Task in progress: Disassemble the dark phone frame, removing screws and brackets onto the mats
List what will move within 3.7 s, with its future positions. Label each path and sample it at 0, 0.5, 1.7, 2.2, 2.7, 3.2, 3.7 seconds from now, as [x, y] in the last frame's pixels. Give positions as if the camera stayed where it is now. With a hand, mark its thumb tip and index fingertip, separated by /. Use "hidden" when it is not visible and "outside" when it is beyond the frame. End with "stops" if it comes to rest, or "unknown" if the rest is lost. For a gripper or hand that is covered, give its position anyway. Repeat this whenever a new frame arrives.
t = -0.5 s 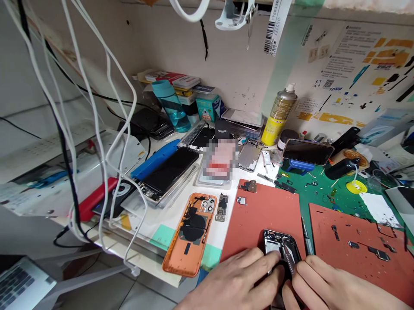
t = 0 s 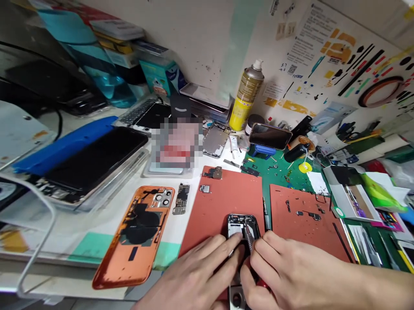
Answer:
dark phone frame: [243, 258] [243, 259] [242, 262] [243, 263] [240, 260] [238, 247] [238, 247]
silver screwdriver with red cap: [251, 243] [250, 242] [254, 246] [278, 247] [333, 260] [354, 276] [372, 299]
left hand: [218, 277]/[240, 251] [226, 282]/[239, 251] [227, 288]/[240, 255] [210, 280]/[239, 250] [247, 273]/[264, 250] [329, 254]/[325, 266] [315, 233]/[312, 242]
right hand: [253, 275]/[244, 269] [255, 275]/[245, 265] [263, 280]/[250, 267] [300, 273]/[279, 268] [350, 260]/[340, 258] [377, 277]/[353, 271] [387, 297]/[372, 301]

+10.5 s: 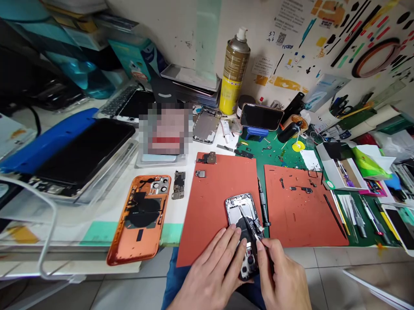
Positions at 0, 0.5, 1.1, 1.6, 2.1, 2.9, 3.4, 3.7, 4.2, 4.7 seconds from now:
right hand: [260, 250]/[258, 250] [254, 244]/[253, 242] [255, 243]/[253, 238] [250, 243]/[249, 241] [250, 242]/[247, 241] [250, 243]/[245, 240] [251, 245]/[249, 243] [252, 243]/[250, 243] [257, 242]/[252, 237] [255, 243]/[253, 236]

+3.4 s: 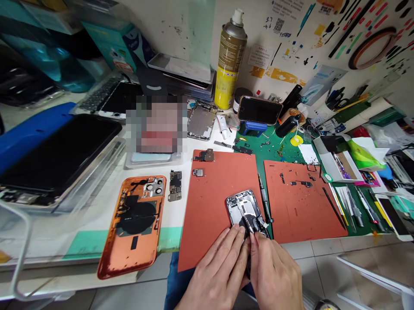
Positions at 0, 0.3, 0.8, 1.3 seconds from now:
right hand: [256, 244]/[253, 242] [257, 242]/[254, 242] [263, 241]/[256, 235] [260, 242]/[257, 234]

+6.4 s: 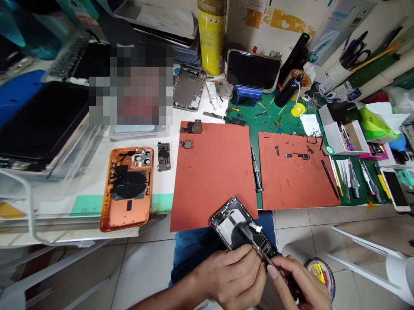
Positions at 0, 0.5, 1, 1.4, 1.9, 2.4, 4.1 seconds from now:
dark phone frame: [242, 234] [242, 234] [241, 234] [240, 233] [240, 232] [239, 231] [233, 246]
thin metal pry tool: [270, 263] [267, 254] [264, 246] [261, 242] [260, 239] [260, 235] [259, 233]
left hand: [254, 284]/[264, 271] [254, 283]/[265, 271] [253, 287]/[263, 271] [253, 285]/[262, 271] [250, 283]/[260, 271] [249, 270]/[260, 267] [226, 282]/[234, 271]

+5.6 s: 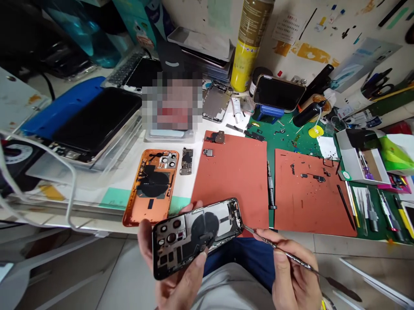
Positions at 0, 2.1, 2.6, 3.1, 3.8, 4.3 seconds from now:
dark phone frame: [197, 237] hidden hidden [195, 250] stops
thin metal pry tool: [298, 260] [276, 268] [281, 263] [290, 252] [285, 264] [290, 259]
right hand: [280, 253]/[280, 248] [254, 247]/[253, 234] [259, 242]/[254, 233] [260, 238]/[252, 232] [258, 246]/[252, 234] [262, 241]/[253, 234]

